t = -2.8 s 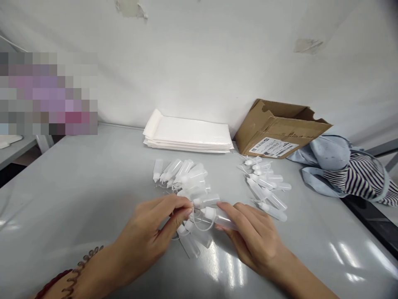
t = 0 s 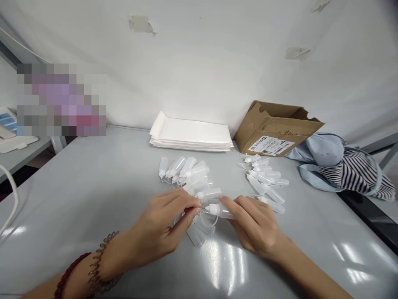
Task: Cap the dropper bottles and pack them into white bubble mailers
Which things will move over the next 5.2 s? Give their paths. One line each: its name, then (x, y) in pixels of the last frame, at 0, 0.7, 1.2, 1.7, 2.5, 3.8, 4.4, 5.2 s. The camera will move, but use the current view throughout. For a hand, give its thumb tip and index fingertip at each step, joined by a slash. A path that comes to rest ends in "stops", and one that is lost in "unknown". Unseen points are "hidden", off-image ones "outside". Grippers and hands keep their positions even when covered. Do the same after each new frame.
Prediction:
translucent dropper bottle with white cap: (220, 211) (220, 215) (219, 212) (212, 204) (212, 204) hidden hidden hidden
translucent dropper bottle with white cap: (273, 205) (273, 205) (273, 205) (270, 204) (265, 203) (233, 214) (238, 206) (223, 219)
left hand: (196, 207)/(204, 214) (195, 214)/(205, 217) (195, 212)/(203, 214) (184, 191)/(186, 190) (186, 198)/(191, 194) (198, 208)/(205, 199) (197, 207)/(201, 212) (199, 212)/(204, 216)
right hand: (237, 210)/(220, 200) (237, 212)/(219, 204) (226, 212)/(218, 200) (252, 194)/(256, 192) (266, 202)/(269, 213) (233, 212)/(222, 212) (236, 205)/(221, 201) (223, 222)/(209, 217)

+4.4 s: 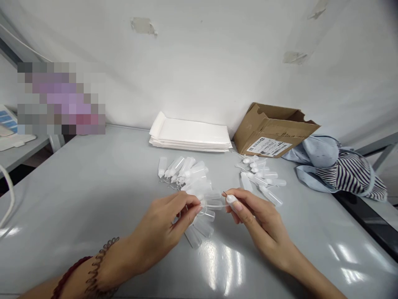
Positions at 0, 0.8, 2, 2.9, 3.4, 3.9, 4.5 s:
translucent dropper bottle with white cap: (236, 205) (221, 217) (223, 221) (221, 228) (221, 227) (221, 221) (220, 226)
left hand: (196, 206)/(200, 211) (197, 211)/(202, 215) (199, 215)/(204, 221) (201, 226)/(209, 232) (201, 225)/(210, 234) (199, 222)/(209, 219) (200, 224)/(207, 231)
right hand: (234, 204)/(220, 201) (221, 221)/(207, 216) (222, 224)/(211, 221) (221, 229)/(208, 230) (220, 230)/(209, 228) (220, 224)/(212, 220) (214, 230)/(207, 225)

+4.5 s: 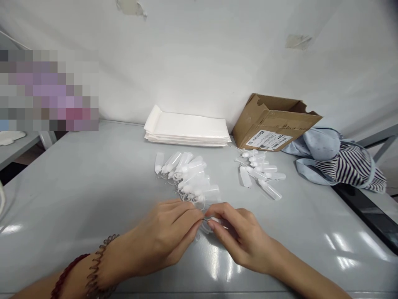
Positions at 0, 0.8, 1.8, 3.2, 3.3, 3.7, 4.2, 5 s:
translucent dropper bottle with white cap: (218, 222) (209, 201) stops
translucent dropper bottle with white cap: (245, 176) (247, 175) (229, 190) (236, 201) (232, 207) (231, 211) (233, 214) (229, 219)
left hand: (197, 221)/(204, 227) (182, 188)/(184, 176) (189, 202)/(196, 199) (199, 211)/(202, 222) (198, 212)/(204, 220) (198, 213)/(204, 219) (199, 216)/(205, 222) (199, 221)/(206, 230)
right hand: (212, 226)/(204, 221) (240, 177)/(244, 173) (231, 196)/(228, 186) (236, 198)/(228, 197) (232, 202)/(224, 203) (229, 206)/(222, 209) (228, 209)/(221, 212) (221, 214)/(216, 218)

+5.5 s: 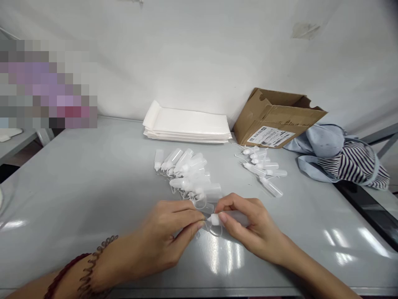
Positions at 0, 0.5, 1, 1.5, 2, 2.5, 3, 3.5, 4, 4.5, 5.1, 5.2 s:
translucent dropper bottle with white cap: (228, 219) (228, 220) (234, 220) (231, 216) (226, 208) (202, 173) stops
translucent dropper bottle with white cap: (254, 169) (254, 169) (254, 169) (254, 169) (254, 169) (254, 169) (254, 169) (254, 170) (244, 175) (226, 211) stops
left hand: (201, 220)/(208, 229) (200, 221)/(209, 230) (201, 224)/(213, 224) (197, 218)/(206, 223) (194, 207)/(200, 212) (179, 178)/(180, 179) (178, 182)/(181, 175) (180, 186)/(185, 181) (186, 195)/(192, 190) (190, 201)/(199, 193) (192, 200)/(198, 201) (192, 202)/(199, 204)
right hand: (219, 215)/(217, 218) (219, 215)/(219, 220) (225, 215)/(222, 216) (224, 210)/(220, 212) (222, 203)/(217, 201) (260, 173)/(259, 176) (260, 175)/(254, 169) (261, 175)/(256, 175) (240, 175)/(237, 174) (224, 208)/(218, 217) (230, 205)/(221, 209) (228, 209)/(219, 210)

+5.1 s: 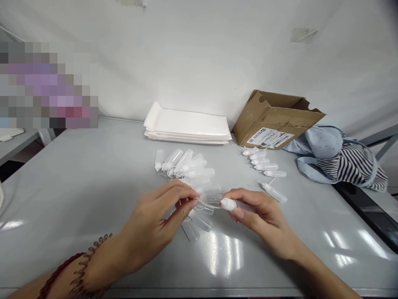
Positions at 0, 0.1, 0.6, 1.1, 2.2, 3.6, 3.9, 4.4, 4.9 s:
translucent dropper bottle with white cap: (231, 208) (229, 208) (231, 217) (231, 217) (230, 221) (229, 225) (229, 224) (229, 226) (227, 230)
left hand: (192, 200)/(198, 201) (192, 202)/(199, 204) (195, 211)/(204, 212) (195, 211)/(205, 211) (196, 217)/(206, 220) (201, 222)/(211, 231) (200, 220)/(207, 222) (202, 224)/(210, 229) (202, 228)/(213, 235)
right hand: (230, 205)/(221, 209) (228, 209)/(219, 210) (223, 219)/(212, 216) (224, 221)/(212, 217) (227, 230)/(218, 226) (224, 234)/(217, 230) (225, 231)/(216, 226) (226, 234)/(217, 230) (225, 236)/(215, 232)

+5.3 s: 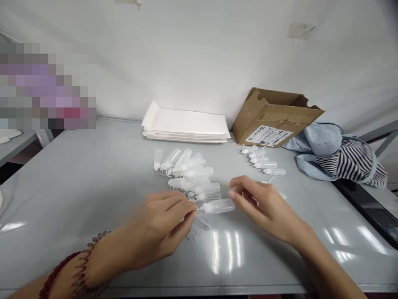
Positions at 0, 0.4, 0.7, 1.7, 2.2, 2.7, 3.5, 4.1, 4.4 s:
translucent dropper bottle with white cap: (218, 206) (210, 204) (207, 203) (211, 202) (211, 202) (211, 202) hidden hidden hidden
translucent dropper bottle with white cap: (281, 195) (281, 195) (271, 186) (234, 210) (236, 226) (232, 218) (230, 221) (230, 222) (227, 226)
left hand: (193, 212)/(198, 216) (186, 203)/(186, 209) (180, 204)/(175, 213) (193, 217)/(199, 216) (196, 219)/(204, 218) (192, 210)/(198, 211) (196, 219)/(204, 223) (196, 222)/(203, 227) (198, 223)/(205, 233)
right hand: (233, 195)/(230, 194) (263, 184)/(270, 182) (272, 188)/(275, 190) (231, 212)/(235, 209) (236, 227)/(232, 224) (228, 219)/(226, 224) (222, 224)/(218, 227) (223, 228)/(217, 228) (220, 233)/(213, 233)

